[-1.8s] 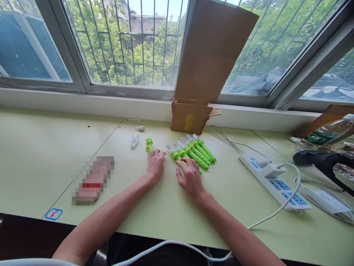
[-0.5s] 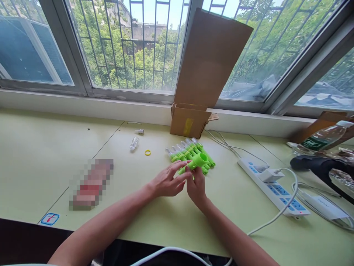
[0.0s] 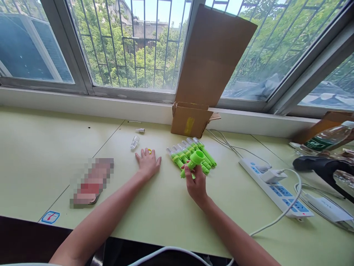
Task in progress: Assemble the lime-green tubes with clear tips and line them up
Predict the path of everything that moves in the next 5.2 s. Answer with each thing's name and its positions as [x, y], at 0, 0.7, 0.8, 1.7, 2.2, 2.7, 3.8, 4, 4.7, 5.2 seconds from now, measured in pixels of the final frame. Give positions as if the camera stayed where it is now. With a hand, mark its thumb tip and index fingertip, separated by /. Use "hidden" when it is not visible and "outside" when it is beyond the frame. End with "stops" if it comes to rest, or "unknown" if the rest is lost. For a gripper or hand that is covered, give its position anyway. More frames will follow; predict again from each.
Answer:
small yellow ring: [149, 151] [163, 155] [163, 156] [166, 157] [169, 159] stops
left hand: [159, 158]/[154, 153] [162, 159]/[165, 152] [163, 160]/[165, 154] [166, 161]/[168, 154] [173, 161]/[169, 160] [171, 161]/[169, 161] [172, 162]/[170, 158] stops

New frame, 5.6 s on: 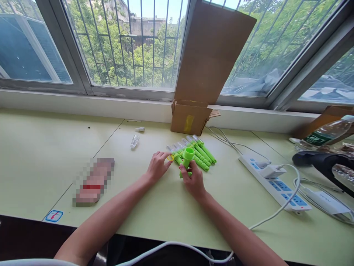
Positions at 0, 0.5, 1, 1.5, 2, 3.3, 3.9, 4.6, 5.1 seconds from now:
left hand: [172, 162]/[173, 156] [173, 162]/[171, 159] [172, 162]/[170, 164] [172, 162]/[171, 159] [172, 161]/[171, 158] unknown

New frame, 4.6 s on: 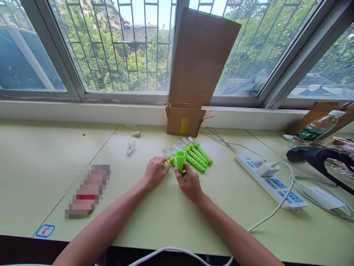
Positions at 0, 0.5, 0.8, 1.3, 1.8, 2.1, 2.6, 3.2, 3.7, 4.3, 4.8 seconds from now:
lime-green plastic tube: [180, 166] [180, 166] [180, 166] [179, 166] [178, 166] [177, 167] [173, 170] stops
small yellow ring: [167, 163] [167, 164] [167, 164] [167, 164] [168, 163] [166, 160] [161, 155] [162, 159] [165, 159] stops
left hand: [170, 166]/[168, 164] [170, 167]/[168, 164] [170, 167]/[168, 164] [169, 168]/[169, 165] [168, 167]/[169, 164] [168, 164]/[167, 159] [163, 155]/[162, 157] [161, 156]/[166, 156] [166, 159]/[170, 158] [170, 162]/[171, 156] [169, 162]/[171, 157]
right hand: [177, 170]/[179, 172] [176, 170]/[179, 172] [176, 170]/[179, 172] [176, 171]/[179, 172] [175, 171]/[177, 171] [175, 170]/[177, 165] [172, 175]/[171, 170] [173, 174]/[172, 165] stops

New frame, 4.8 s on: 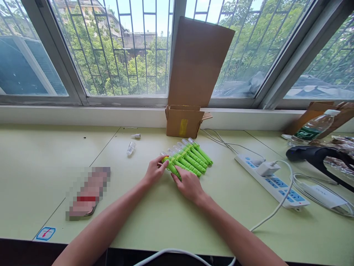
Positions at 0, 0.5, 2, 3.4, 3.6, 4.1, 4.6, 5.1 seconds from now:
lime-green plastic tube: [176, 172] [175, 172] [176, 172] [178, 175] [178, 176] [178, 176] [179, 176] [181, 179]
small yellow ring: [165, 160] [165, 160] [166, 160] [170, 163] stops
left hand: [169, 162]/[171, 157] [170, 162]/[171, 158] [170, 162]/[171, 159] [174, 168]/[171, 165] stops
right hand: [174, 174]/[173, 168] [174, 174]/[173, 169] [174, 175]/[173, 170] [175, 176]/[173, 159] stops

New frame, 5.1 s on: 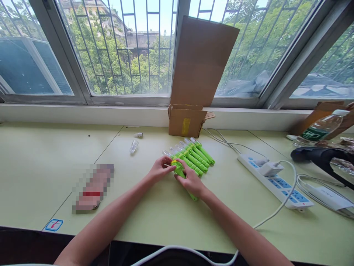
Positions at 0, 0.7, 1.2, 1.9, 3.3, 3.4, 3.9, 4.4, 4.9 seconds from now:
left hand: [177, 167]/[173, 164] [176, 168]/[171, 165] [176, 166]/[172, 165] [176, 165]/[174, 165] [172, 161]/[174, 164] [172, 160]/[173, 165] [176, 169]/[170, 166] stops

